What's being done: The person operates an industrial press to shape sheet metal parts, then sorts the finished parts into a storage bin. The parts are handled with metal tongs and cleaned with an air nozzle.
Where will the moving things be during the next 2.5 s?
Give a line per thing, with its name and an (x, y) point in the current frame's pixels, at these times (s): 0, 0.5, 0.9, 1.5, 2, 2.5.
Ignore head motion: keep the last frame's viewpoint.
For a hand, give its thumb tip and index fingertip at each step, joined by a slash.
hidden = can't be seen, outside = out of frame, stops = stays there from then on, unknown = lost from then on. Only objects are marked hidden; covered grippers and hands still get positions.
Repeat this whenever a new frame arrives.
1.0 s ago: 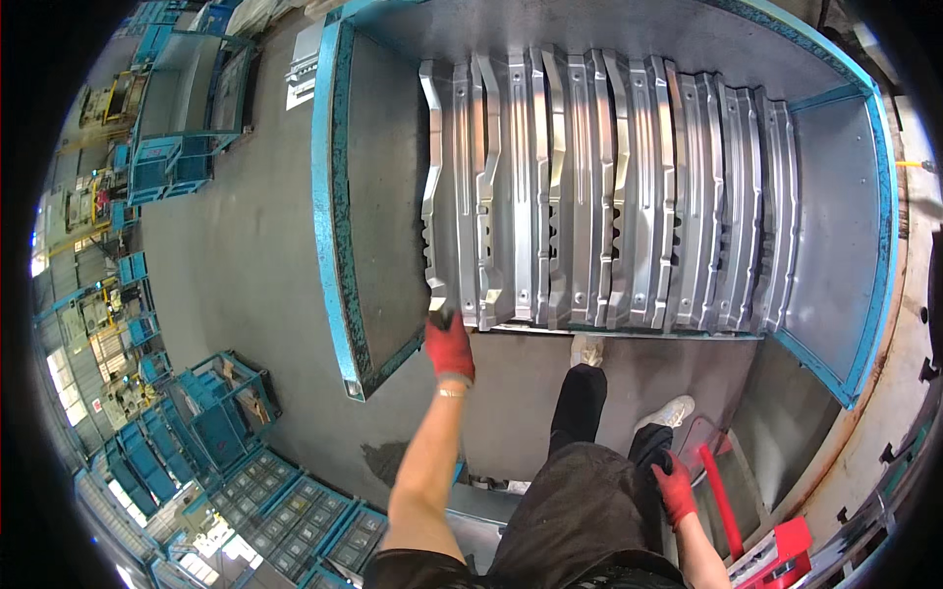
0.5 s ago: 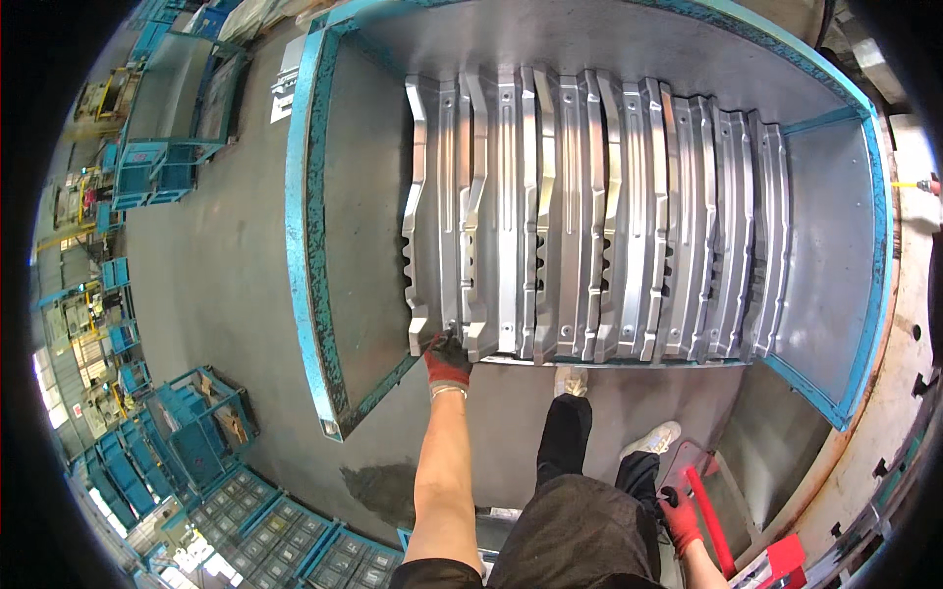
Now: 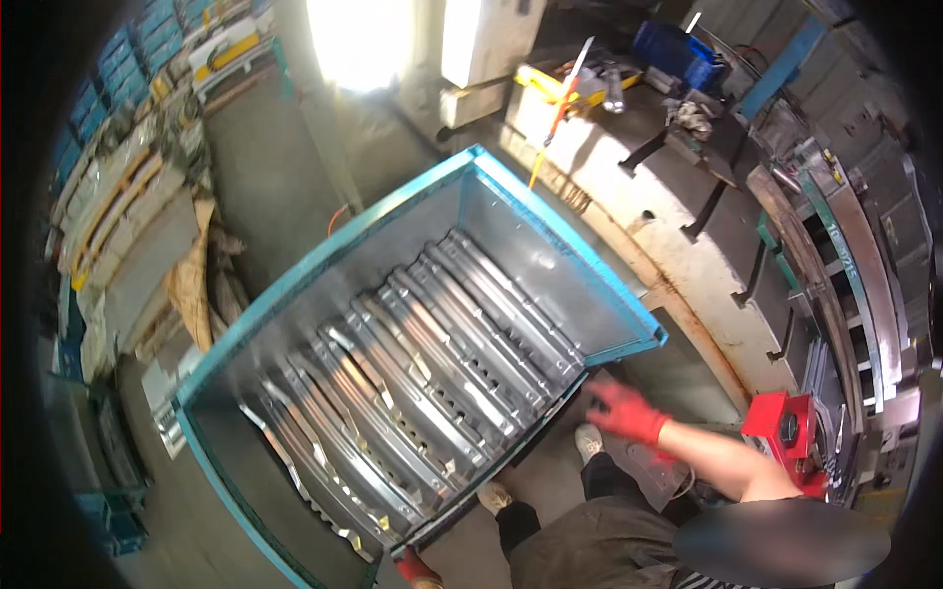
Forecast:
orange-red air blow gun with orange hose: (566, 93) (530, 105) (500, 86) (781, 283) (893, 384) (901, 347)
left hand: (403, 547)/(396, 543) (499, 580)/(475, 577) (545, 531)/(495, 536) (812, 381)/(812, 369) (779, 464)/(781, 440) (811, 418)/(818, 397)
right hand: (588, 414)/(589, 387) (535, 114)/(547, 120) (538, 85)/(536, 91) (849, 317)/(844, 307) (919, 389)/(914, 382) (920, 337)/(917, 344)

